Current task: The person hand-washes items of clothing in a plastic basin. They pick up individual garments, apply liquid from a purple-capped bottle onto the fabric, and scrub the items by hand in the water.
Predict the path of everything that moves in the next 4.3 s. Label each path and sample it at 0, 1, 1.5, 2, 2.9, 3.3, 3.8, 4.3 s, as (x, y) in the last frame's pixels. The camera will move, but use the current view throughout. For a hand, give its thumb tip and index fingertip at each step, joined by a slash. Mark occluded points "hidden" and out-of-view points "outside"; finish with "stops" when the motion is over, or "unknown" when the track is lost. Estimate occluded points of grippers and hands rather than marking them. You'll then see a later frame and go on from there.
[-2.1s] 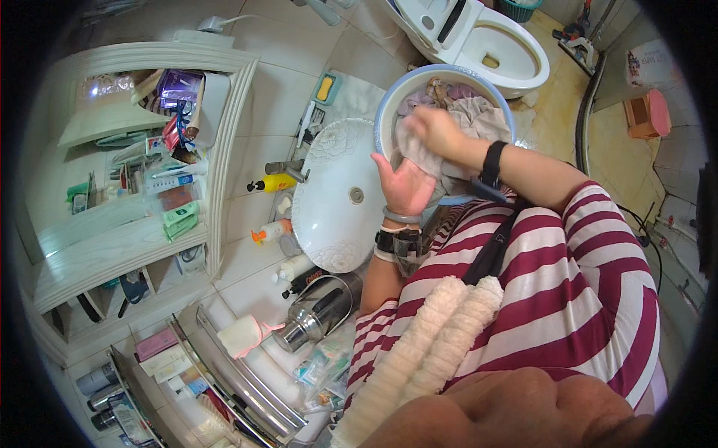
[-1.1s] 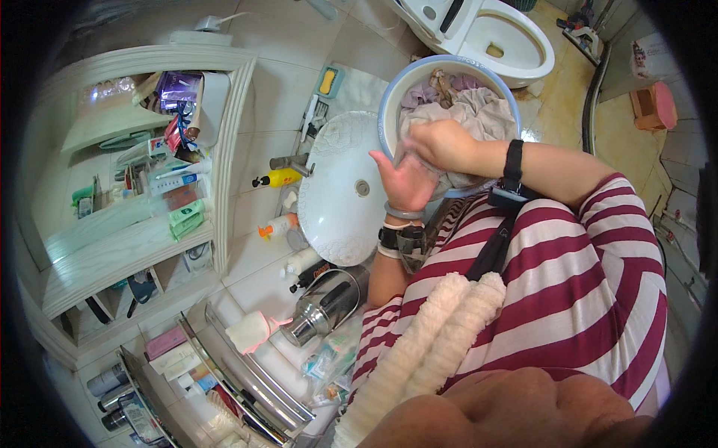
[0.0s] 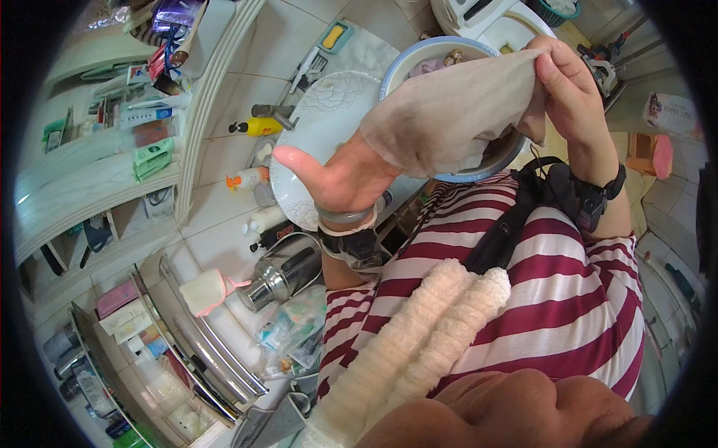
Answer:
beige-grey garment: (460, 114) (451, 119) (454, 134) (449, 126) (457, 121) (458, 129) stops
left hand: (272, 163)/(409, 100) (451, 133)/(420, 95) (444, 140)/(417, 103) (407, 96)/(416, 96) (462, 142)/(433, 101) (457, 142)/(428, 104) (453, 138)/(431, 117) (452, 135)/(430, 109)
right hand: (543, 63)/(525, 73) (447, 104)/(451, 91) (439, 107)/(446, 96) (467, 95)/(454, 87) (460, 123)/(457, 99) (450, 123)/(450, 92) (453, 124)/(454, 99) (443, 110)/(448, 87)

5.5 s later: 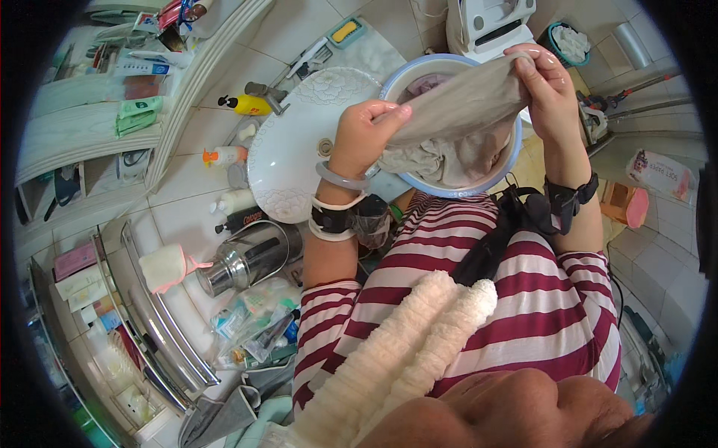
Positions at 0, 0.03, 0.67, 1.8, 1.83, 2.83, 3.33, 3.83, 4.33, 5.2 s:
beige-grey garment: (458, 118) (458, 118) (454, 114) (445, 144) (445, 143) (441, 139) (438, 141) (444, 137) (441, 133) (446, 127)
left hand: (399, 108)/(401, 105) (400, 108)/(402, 108) (357, 89)/(378, 88) (444, 173)/(425, 121) (443, 173)/(425, 121) (438, 152)/(420, 114) (405, 126)/(395, 131) (440, 171)/(426, 114) (433, 151)/(420, 117) (417, 118)/(411, 101)
right hand: (524, 60)/(509, 51) (523, 60)/(508, 54) (531, 56)/(512, 55) (448, 154)/(444, 119) (447, 153)/(444, 118) (448, 134)/(449, 120) (440, 131)/(454, 128) (447, 151)/(443, 117) (459, 147)/(458, 142) (477, 80)/(470, 74)

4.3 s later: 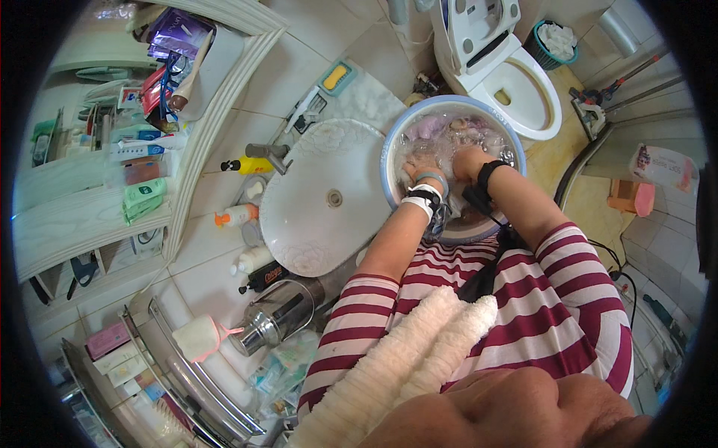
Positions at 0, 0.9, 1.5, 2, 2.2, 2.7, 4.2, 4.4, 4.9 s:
beige-grey garment: (447, 168) (453, 175) (452, 175) (447, 178) (448, 174) (444, 171) (443, 176) (443, 172) (442, 188)
left hand: (440, 186)/(424, 153) (423, 165)/(414, 147) (454, 221)/(445, 160) (442, 199)/(436, 170) (441, 192)/(433, 182) (423, 177)/(423, 159) (444, 212)/(427, 157) (441, 203)/(423, 156) (421, 155)/(422, 160)
right hand: (466, 181)/(465, 175) (480, 131)/(473, 124) (461, 203)/(455, 160) (460, 194)/(470, 179) (471, 187)/(473, 179) (484, 180)/(463, 141) (452, 201)/(441, 152) (453, 190)/(444, 149) (457, 181)/(455, 156)

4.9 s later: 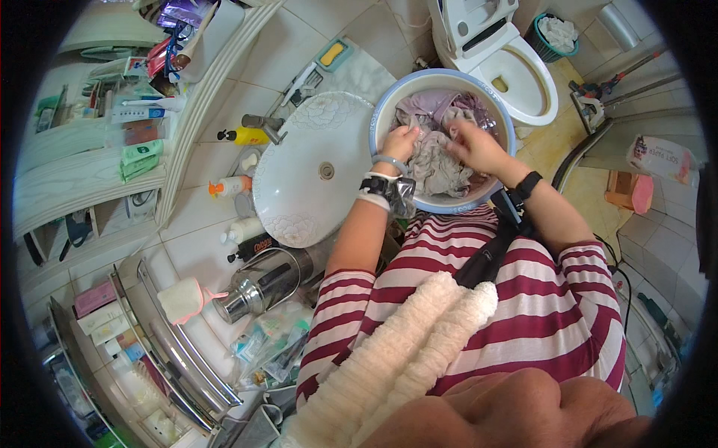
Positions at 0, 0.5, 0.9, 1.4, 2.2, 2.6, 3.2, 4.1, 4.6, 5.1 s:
beige-grey garment: (435, 162) (435, 150) (429, 150) (440, 163) (424, 166) (437, 164) (441, 158) (439, 154) (442, 158) (448, 148)
left hand: (416, 130)/(416, 136) (394, 113)/(412, 116) (401, 142)/(400, 151) (433, 151)/(423, 149) (400, 164)/(402, 166) (427, 140)/(412, 138) (404, 152)/(405, 162) (415, 158)/(409, 164) (429, 165)/(426, 166) (431, 190)/(421, 176)
right hand: (449, 154)/(448, 130) (460, 119)/(466, 128) (440, 193)/(443, 190) (446, 132)/(455, 134) (447, 164)/(444, 161) (444, 156)/(450, 149) (464, 126)/(464, 129) (454, 153)/(466, 140) (463, 157)/(468, 149) (471, 116)/(465, 115)

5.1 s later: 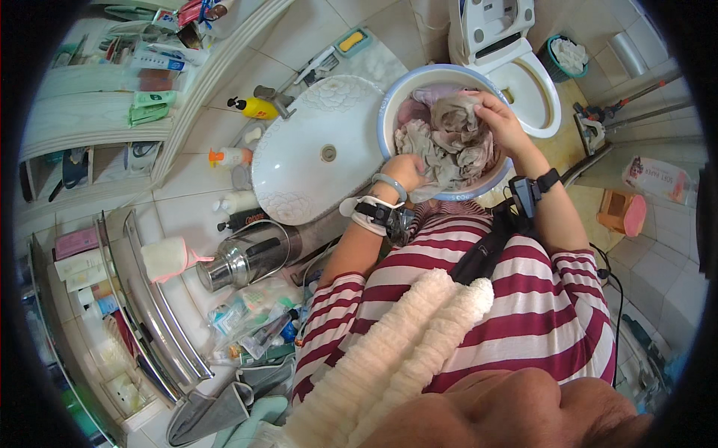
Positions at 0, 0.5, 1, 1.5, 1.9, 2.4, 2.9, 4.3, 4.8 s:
beige-grey garment: (449, 140) (438, 153) (442, 115) (440, 113) (449, 122) (430, 109) (430, 128) (436, 153) (436, 153)
purple and white detergent bottle: hidden hidden hidden hidden hidden hidden hidden (418, 157) (445, 133)
left hand: (428, 181)/(419, 167) (413, 119)/(415, 109) (412, 104)/(398, 84) (392, 100)/(392, 65) (385, 100)/(413, 86) (420, 128)/(416, 65) (424, 123)/(418, 81) (417, 172)/(408, 143) (428, 115)/(418, 125)
right hand: (474, 109)/(467, 109) (447, 171)/(448, 162) (459, 102)/(449, 103) (469, 102)/(452, 85) (462, 100)/(458, 92) (475, 100)/(464, 90) (471, 104)/(460, 103) (426, 179)/(394, 130) (447, 151)/(429, 101)

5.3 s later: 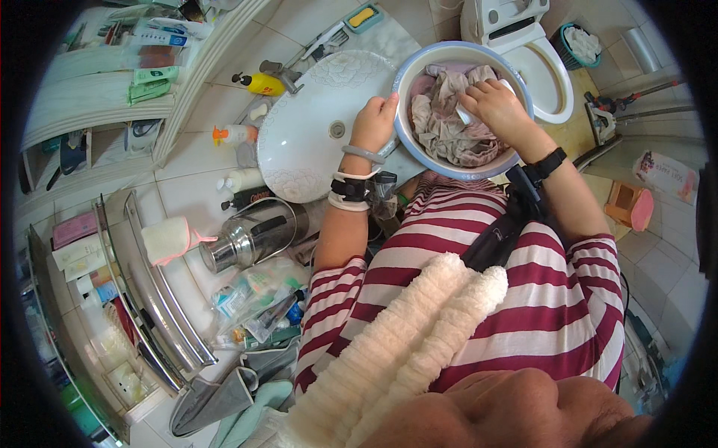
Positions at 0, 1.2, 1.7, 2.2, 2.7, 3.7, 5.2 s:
beige-grey garment: (454, 125) (454, 125) (454, 125) (447, 120) (444, 120) (451, 104) (475, 111)
purple and white detergent bottle: (480, 105) (412, 138) (403, 168) (366, 184) stops
left hand: (393, 95)/(387, 111) (409, 135)/(398, 124) (409, 170)/(394, 156) (373, 189)/(355, 179) (386, 178)/(361, 159) (434, 95)/(435, 92) (455, 124)/(447, 112)
right hand: (478, 110)/(467, 100) (416, 153)/(403, 124) (411, 166)/(378, 145) (458, 137)/(441, 116) (456, 114)/(451, 104) (458, 94)/(463, 94) (470, 103)/(470, 104)

